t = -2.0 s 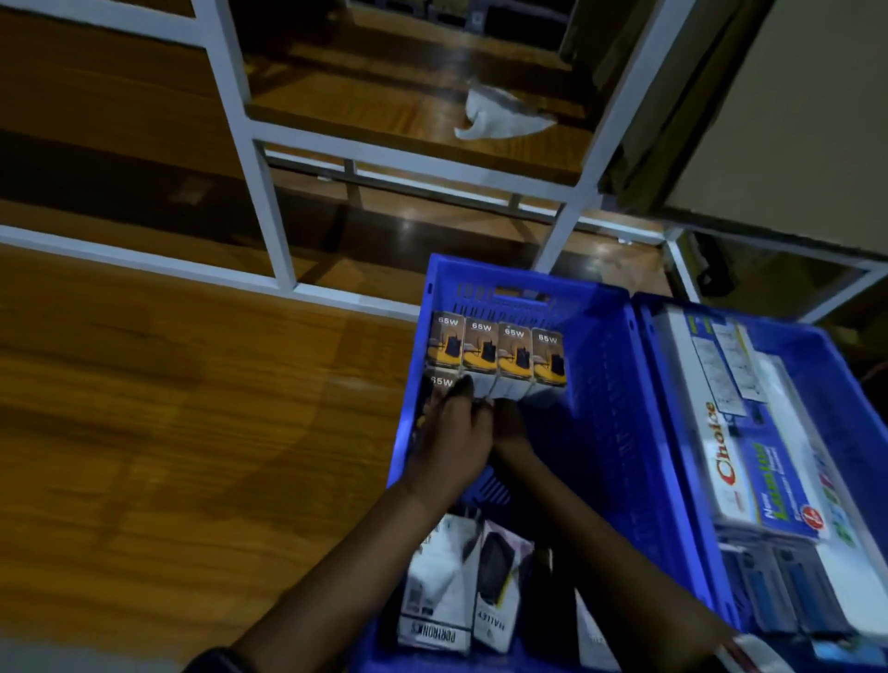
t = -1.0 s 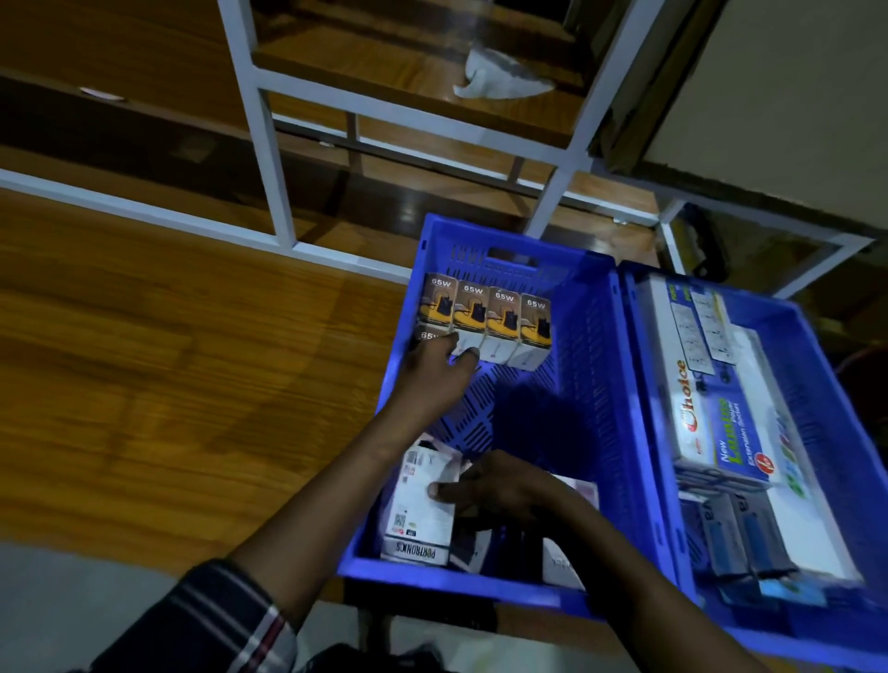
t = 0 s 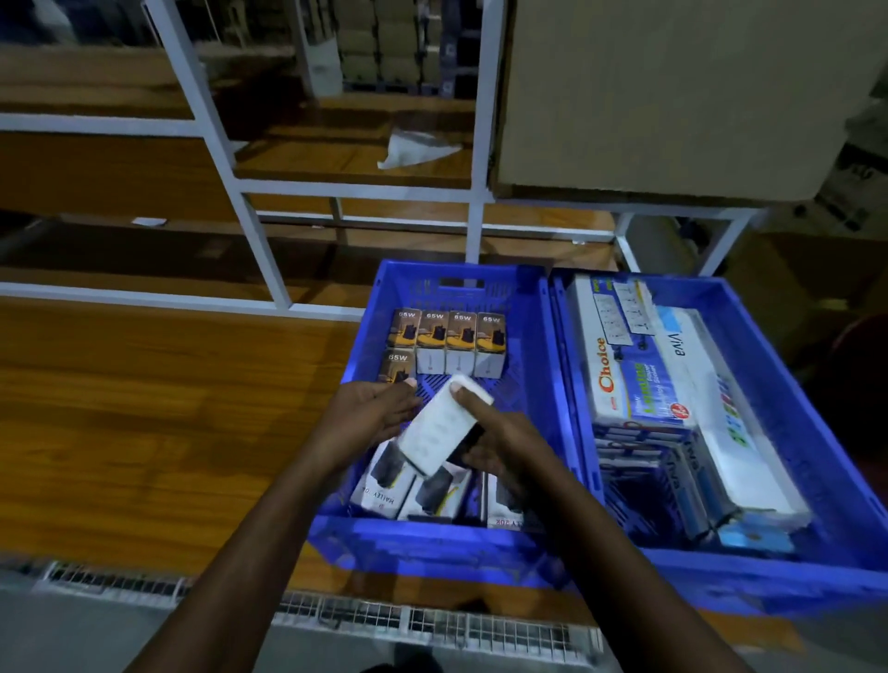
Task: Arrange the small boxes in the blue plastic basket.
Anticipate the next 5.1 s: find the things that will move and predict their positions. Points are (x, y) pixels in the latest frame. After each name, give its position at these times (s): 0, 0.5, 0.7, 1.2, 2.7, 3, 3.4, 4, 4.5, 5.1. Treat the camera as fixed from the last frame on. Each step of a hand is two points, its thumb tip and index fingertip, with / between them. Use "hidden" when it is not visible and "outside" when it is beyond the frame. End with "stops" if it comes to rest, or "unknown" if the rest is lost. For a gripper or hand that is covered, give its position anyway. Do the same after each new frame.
small white and brown 65W box: (444, 425) (456, 381) (457, 387) (462, 354) (419, 371) (415, 372) (413, 357) stops
small white and brown 65W box: (384, 479) (384, 479) (384, 479) (384, 479) (384, 479) (386, 482) (381, 483) (377, 494) (402, 426) (448, 358)
left hand: (417, 384)/(421, 398) (430, 410)/(429, 362) (414, 393)/(433, 344) (437, 341)/(444, 351) (414, 442)/(420, 425) (415, 459)/(414, 443) (400, 476)/(402, 464) (391, 482)/(373, 456) (405, 411)/(403, 399) (434, 348)/(439, 387)
right hand: (452, 393)/(454, 419) (498, 384)/(474, 393) (498, 381)/(476, 394) (451, 394)/(483, 364) (436, 396)/(437, 410) (436, 385)/(429, 393) (465, 395)/(488, 415) (452, 398)/(489, 415) (421, 411)/(450, 431) (433, 385)/(463, 353)

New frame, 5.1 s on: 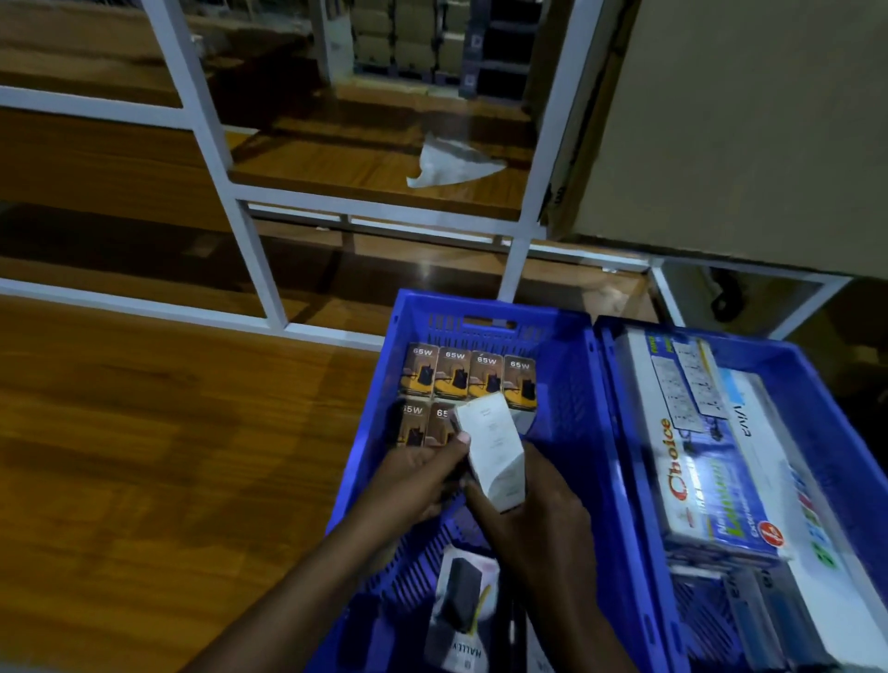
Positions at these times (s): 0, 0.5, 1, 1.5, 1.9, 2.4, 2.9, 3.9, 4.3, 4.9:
small white and brown 65W box: (490, 451) (452, 453) (471, 458) (469, 475) (468, 458) (498, 471) (481, 442) (493, 437) stops
small white and brown 65W box: (462, 608) (462, 608) (462, 608) (462, 608) (462, 608) (462, 608) (462, 608) (460, 618) (470, 618) (474, 576)
left hand: (472, 435)/(471, 476) (447, 447)/(459, 443) (443, 462)/(447, 449) (448, 477)/(441, 373) (460, 492)/(448, 424) (509, 535)/(480, 450) (496, 547)/(472, 522) (477, 587)/(459, 556) (501, 609)/(463, 585) (496, 556)/(449, 539)
right hand: (468, 485)/(505, 439) (476, 490)/(509, 450) (474, 504)/(492, 487) (477, 514)/(498, 473) (510, 481)/(521, 462) (497, 481)/(487, 486) (485, 438)/(486, 450) (522, 440)/(517, 458) (518, 443)/(520, 469) (474, 486)/(516, 516)

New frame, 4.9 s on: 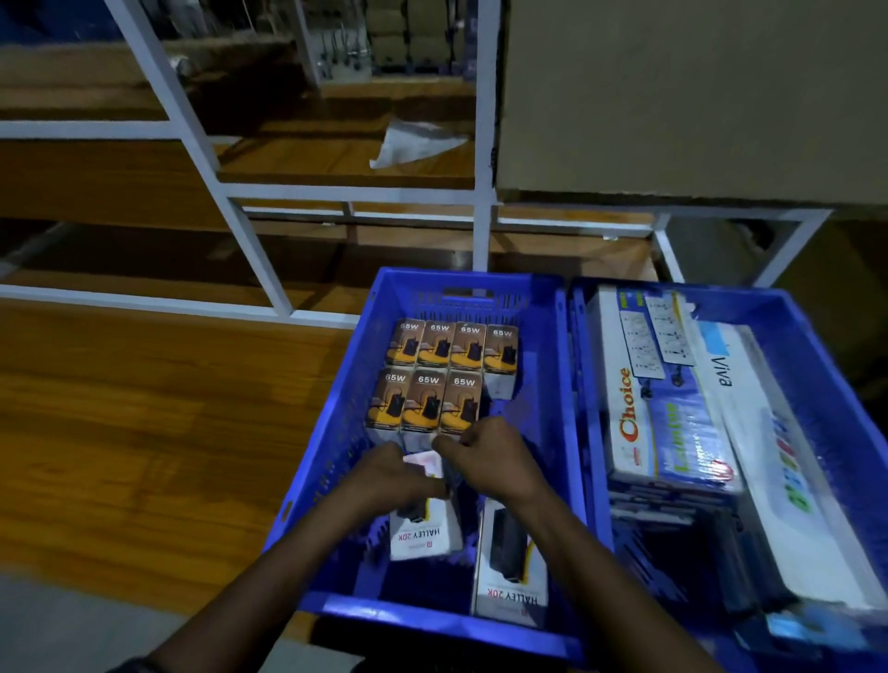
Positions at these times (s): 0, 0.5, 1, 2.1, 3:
small white and brown 65W box: (423, 509) (442, 452) (438, 428) (429, 437) (410, 403)
left hand: (450, 496)/(419, 487) (443, 433)/(444, 419) (446, 444)/(445, 408) (410, 425)/(433, 443) (408, 411)/(421, 412)
right hand: (434, 436)/(472, 461) (436, 402)/(426, 430) (431, 409)/(448, 422) (427, 408)/(446, 443) (431, 408)/(432, 417)

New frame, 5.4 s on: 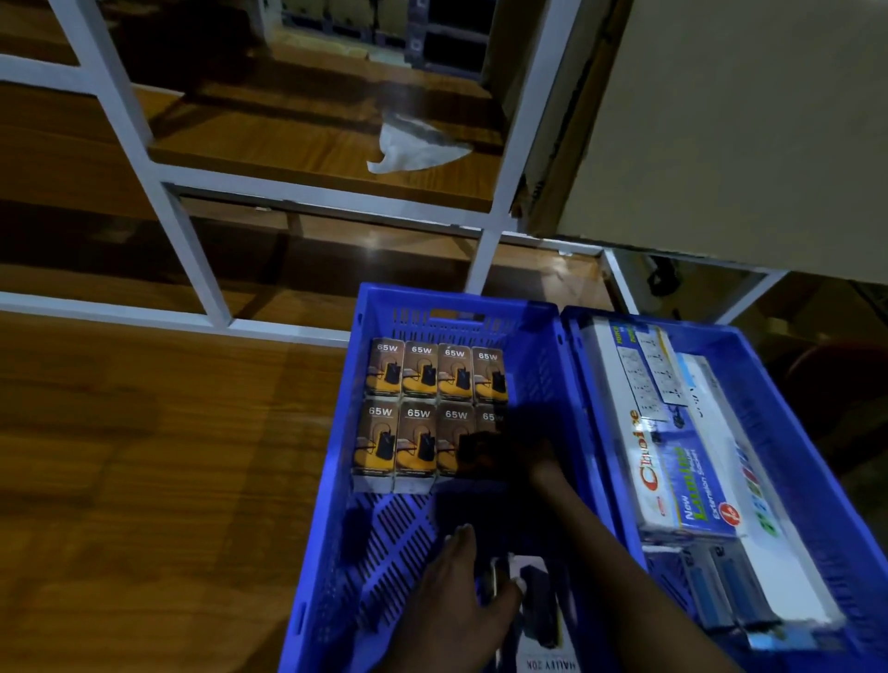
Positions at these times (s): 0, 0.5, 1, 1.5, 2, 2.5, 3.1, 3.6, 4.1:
small white and brown 65W box: (540, 615) (539, 624) (545, 611) (554, 609) (491, 526) (461, 484) (459, 515) (474, 489) (481, 502)
left hand: (519, 559)/(463, 501) (520, 576)/(498, 541) (592, 644)/(546, 629) (577, 627)/(549, 647) (495, 522)/(479, 540) (449, 489)/(453, 497) (456, 482)/(453, 504) (469, 544)/(440, 465) (474, 547)/(460, 512)
right hand: (506, 440)/(501, 438) (529, 510)/(512, 467) (544, 513)/(520, 476) (555, 504)/(532, 465) (561, 488)/(547, 449) (471, 507)/(481, 543) (489, 554)/(487, 481) (507, 496)/(490, 508) (526, 491)/(504, 494)

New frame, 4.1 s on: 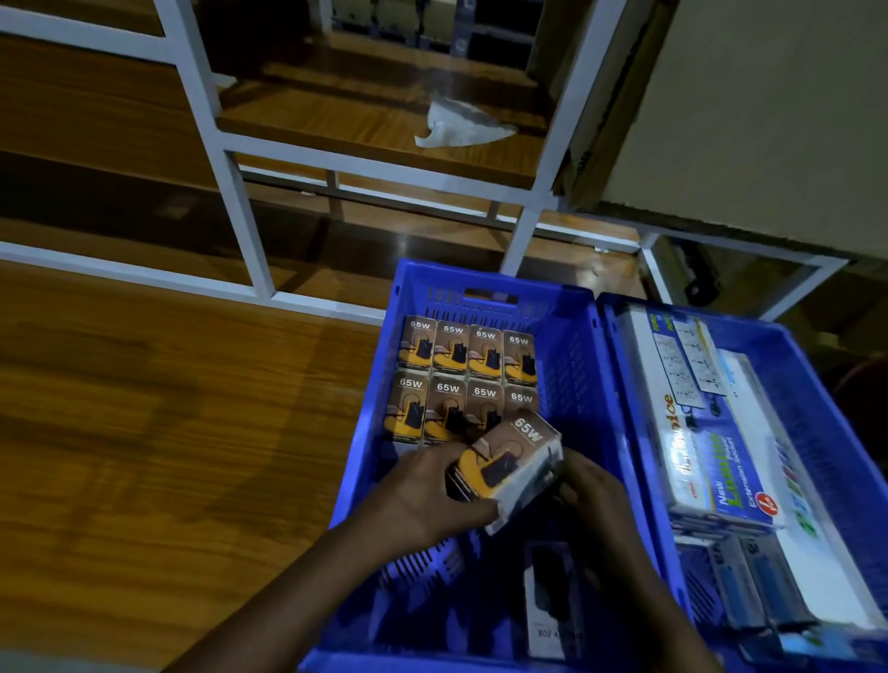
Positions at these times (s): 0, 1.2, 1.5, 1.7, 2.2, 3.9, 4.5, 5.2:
small white and brown 65W box: (508, 468) hidden hidden hidden (417, 483) stops
small white and brown 65W box: (551, 599) (551, 599) (551, 599) (551, 599) (551, 599) (517, 566) (495, 481) (487, 434)
left hand: (500, 507)/(487, 475) (432, 430)/(431, 405) (443, 445)/(436, 417) (451, 450)/(441, 421) (499, 542)/(492, 506) (509, 613)/(490, 571) (521, 550)/(490, 409) (493, 437)/(472, 408)

